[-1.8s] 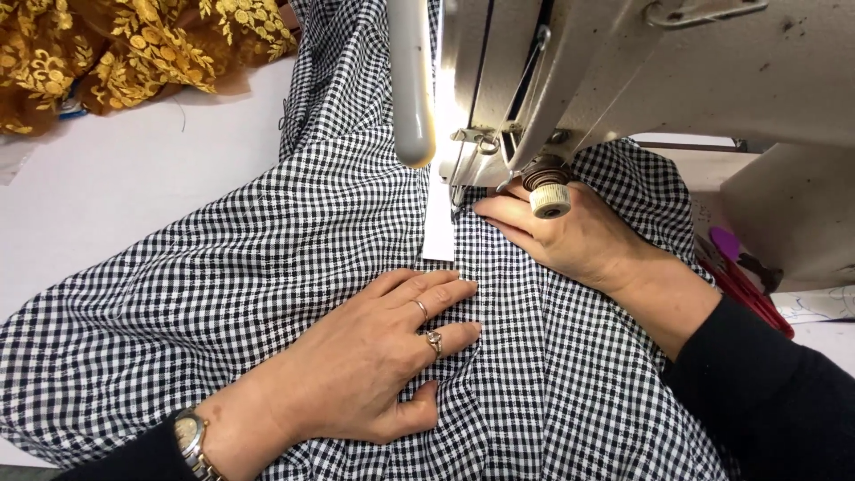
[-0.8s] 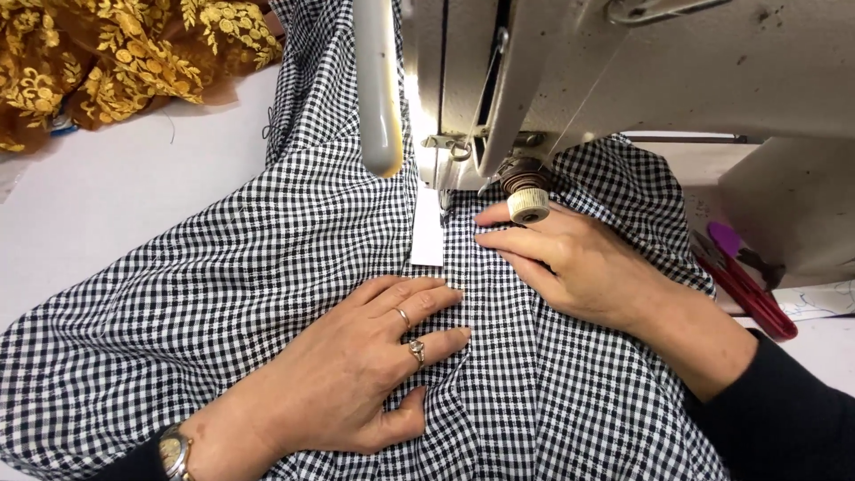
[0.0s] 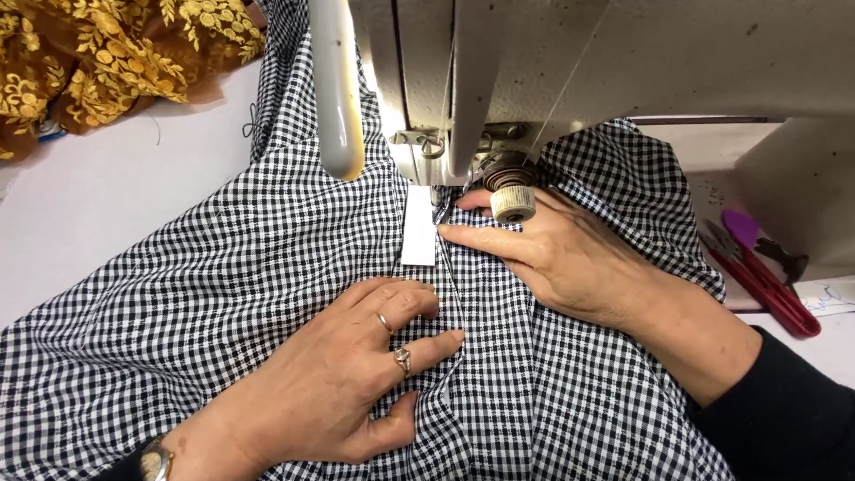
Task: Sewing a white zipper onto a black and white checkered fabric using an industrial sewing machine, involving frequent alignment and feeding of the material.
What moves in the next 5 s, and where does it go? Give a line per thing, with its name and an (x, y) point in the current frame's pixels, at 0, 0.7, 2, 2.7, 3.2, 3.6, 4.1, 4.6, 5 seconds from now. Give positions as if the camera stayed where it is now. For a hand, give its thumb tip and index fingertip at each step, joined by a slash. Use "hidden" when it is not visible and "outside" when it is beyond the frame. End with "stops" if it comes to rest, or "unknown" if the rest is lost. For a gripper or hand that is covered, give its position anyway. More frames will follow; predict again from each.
black and white checkered garment with zipper: (387, 283) (378, 290) (377, 291) (378, 304) (379, 306) (376, 305) (368, 298) stops
white guide strip: (419, 219) (419, 219) (419, 219) (419, 219) (419, 219) (419, 219) (419, 219) (419, 207) (421, 237)
left hand: (420, 397)/(462, 342) (414, 406)/(453, 349) (423, 395)/(449, 357) (455, 368)/(458, 272) (456, 370)/(457, 274) (454, 372)/(444, 320) (459, 370)/(451, 318) (394, 269)/(402, 263) (412, 291)/(405, 309)
right hand: (501, 246)/(442, 223) (508, 243)/(466, 235) (512, 221)/(471, 205) (499, 230)/(456, 216) (484, 258)/(448, 249) (486, 261)/(449, 255) (451, 302)/(441, 257) (448, 327)/(442, 257) (451, 325)/(445, 259)

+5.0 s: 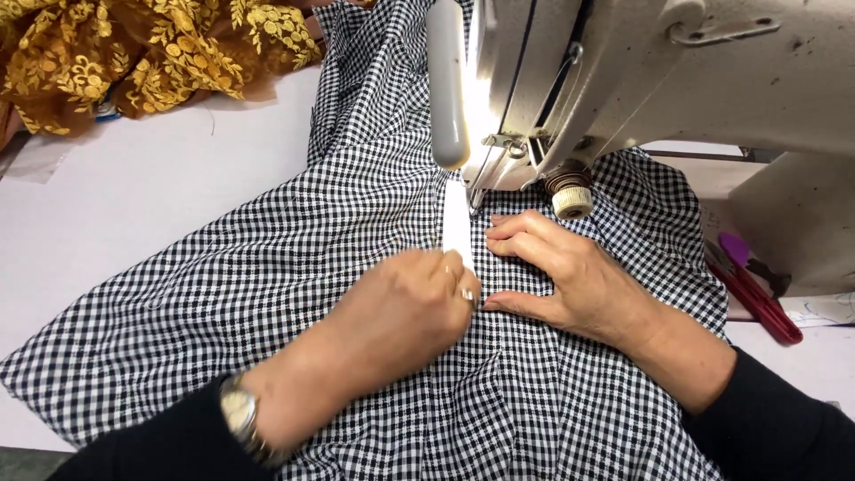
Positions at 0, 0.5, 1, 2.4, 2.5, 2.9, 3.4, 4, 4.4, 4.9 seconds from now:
white guide strip: (457, 235) (458, 256) (457, 262) (456, 258) (456, 251) (450, 240) (449, 241) (447, 244) (445, 235) (454, 236)
left hand: (452, 280)/(444, 296) (454, 291)/(446, 318) (452, 308)/(453, 310) (442, 291)/(468, 273) (444, 286)/(468, 271) (436, 272)/(462, 260) (439, 282)/(461, 260) (451, 276)/(446, 277) (443, 271)/(453, 263) (446, 311)/(454, 271)
right hand: (488, 311)/(485, 253) (486, 309)/(486, 254) (487, 308)/(485, 251) (486, 309)/(485, 249) (491, 303)/(489, 243) (487, 288)/(485, 231) (487, 287)/(484, 233) (488, 290)/(481, 256) (488, 283)/(483, 246) (499, 273)/(491, 244)

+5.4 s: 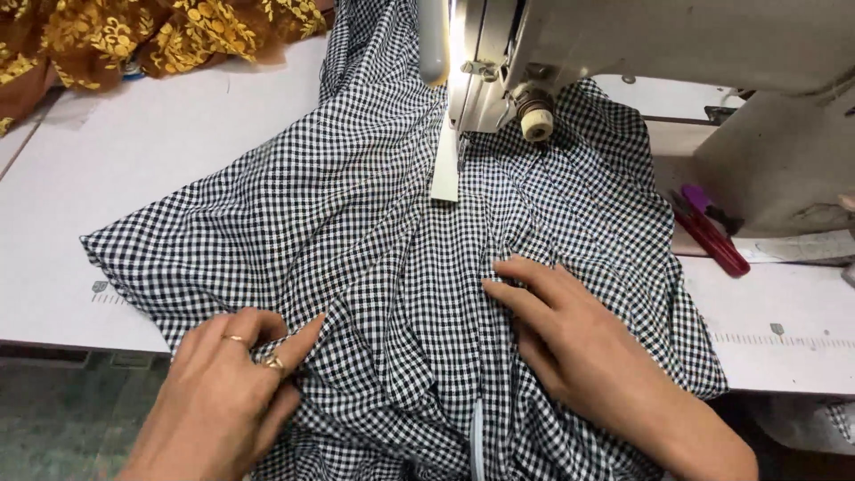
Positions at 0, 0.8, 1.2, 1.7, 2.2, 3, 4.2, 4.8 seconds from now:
left hand: (289, 390)/(318, 320) (462, 372)/(479, 307) (442, 304)/(432, 299) (437, 289)/(424, 290) (455, 320)/(450, 312) (460, 323)/(446, 320) (457, 300)/(484, 257) (456, 296)/(480, 258)
right hand: (521, 333)/(486, 282) (525, 330)/(492, 296) (530, 321)/(505, 257) (541, 315)/(507, 273) (539, 316)/(496, 281) (543, 310)/(494, 271) unknown

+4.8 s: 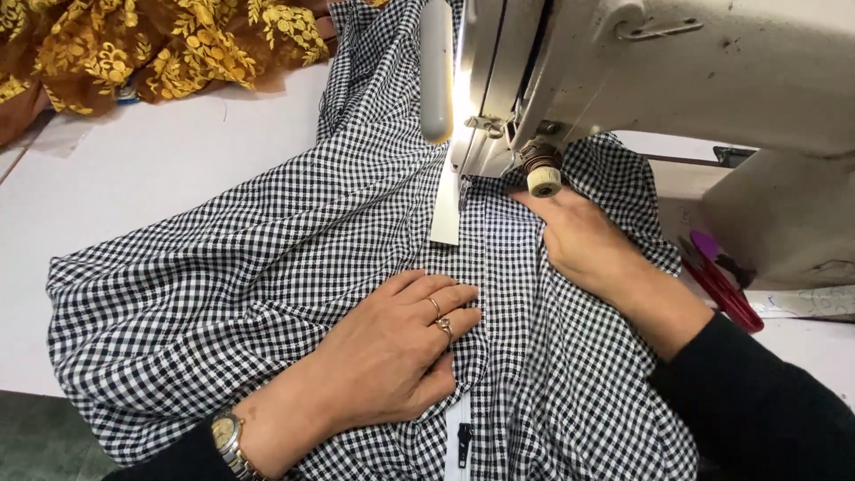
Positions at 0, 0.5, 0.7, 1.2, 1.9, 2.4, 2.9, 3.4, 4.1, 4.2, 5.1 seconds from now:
white guide strip: (448, 199) (448, 199) (448, 199) (448, 199) (448, 199) (448, 199) (452, 201) (452, 202) (452, 205) (452, 206) (456, 260)
left hand: (454, 361)/(480, 317) (453, 364)/(481, 317) (452, 365)/(483, 316) (453, 364)/(484, 316) (444, 369)/(479, 312) (446, 352)/(476, 306) (451, 272)/(454, 263) (446, 264)/(454, 252) (446, 261)/(455, 249) (446, 259)/(454, 249) (434, 303)/(447, 318)
right hand: (550, 220)/(510, 194) (544, 217)/(502, 190) (532, 239)/(479, 222) (482, 288)/(469, 249) (475, 295)/(471, 257) (477, 296)/(470, 256) (476, 299)/(473, 260) (475, 300)/(471, 261) (475, 299)/(470, 258) (475, 299)/(470, 258) (483, 297)/(477, 258)

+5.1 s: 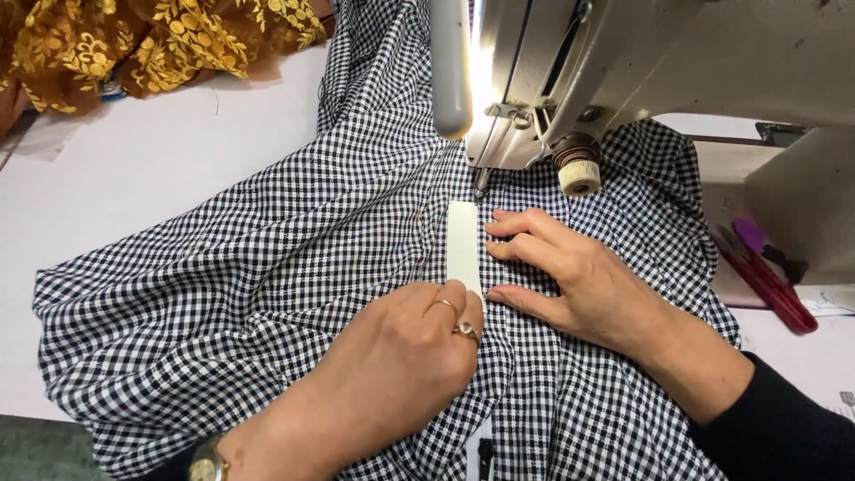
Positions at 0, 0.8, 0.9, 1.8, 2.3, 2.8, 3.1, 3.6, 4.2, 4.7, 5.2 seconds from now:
black and white checkered garment with zipper: (426, 291) (429, 287) (428, 287) (428, 285) (426, 284) (424, 283) (424, 279) (421, 272) (423, 268) stops
white guide strip: (464, 257) (465, 249) (466, 250) (464, 249) (463, 250) (460, 248) (459, 244) (457, 234) (457, 215) (456, 215) (462, 196)
left hand: (439, 310)/(454, 326) (453, 302)/(471, 298) (450, 299)/(470, 276) (453, 292)/(461, 289) (453, 292)/(468, 289) (452, 302)/(468, 283) (463, 301)/(479, 262) (450, 280)/(473, 252) (458, 254)/(461, 249) (460, 254)/(460, 248) (463, 233)/(463, 232)
right hand: (494, 300)/(486, 256) (495, 301)/(487, 255) (495, 300)/(486, 255) (492, 298)/(488, 234) (494, 298)/(492, 235) (493, 300)/(490, 242) (492, 298)/(489, 240) (490, 291)/(487, 235) (494, 267)/(489, 214) (495, 268)/(489, 212) (492, 240)/(499, 191)

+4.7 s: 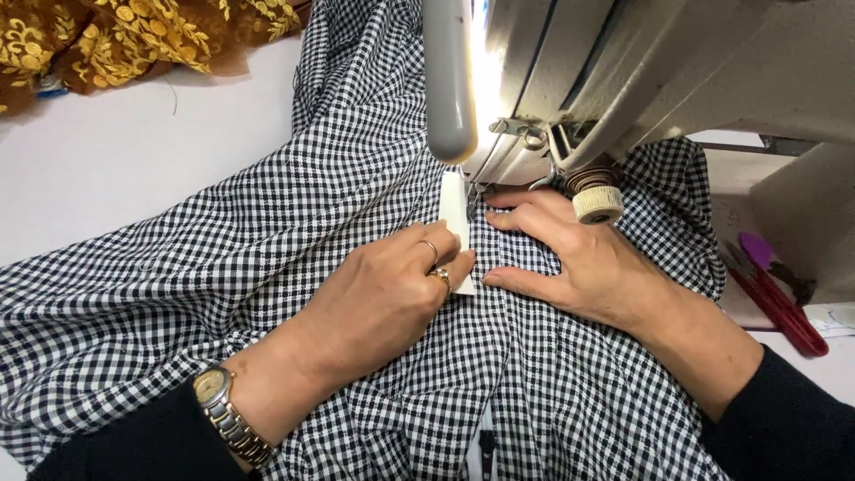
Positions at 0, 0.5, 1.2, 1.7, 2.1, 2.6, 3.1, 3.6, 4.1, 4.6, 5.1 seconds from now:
black and white checkered garment with zipper: (417, 286) (422, 282) (424, 285) (426, 284) (425, 284) (427, 288) (428, 287) (427, 290) (425, 338) (423, 355) outside
white guide strip: (456, 230) (462, 209) (464, 211) (465, 210) (462, 207) (463, 203) (462, 202) (463, 205) (457, 219) stops
left hand: (458, 271)/(458, 264) (462, 249)/(461, 246) (471, 247)/(467, 248) (471, 249)/(471, 249) (468, 246)/(468, 249) (462, 245)/(467, 253) (463, 248)/(470, 253) (463, 246)/(469, 253) (475, 392)/(491, 338) outside outside
right hand: (495, 285)/(488, 223) (493, 255)/(500, 201) (498, 260)/(500, 228) (493, 252)/(499, 231) (491, 248)/(496, 228) (494, 253)/(498, 230) (492, 251)/(497, 230) (496, 253)/(498, 231) (570, 400)/(545, 331) outside outside

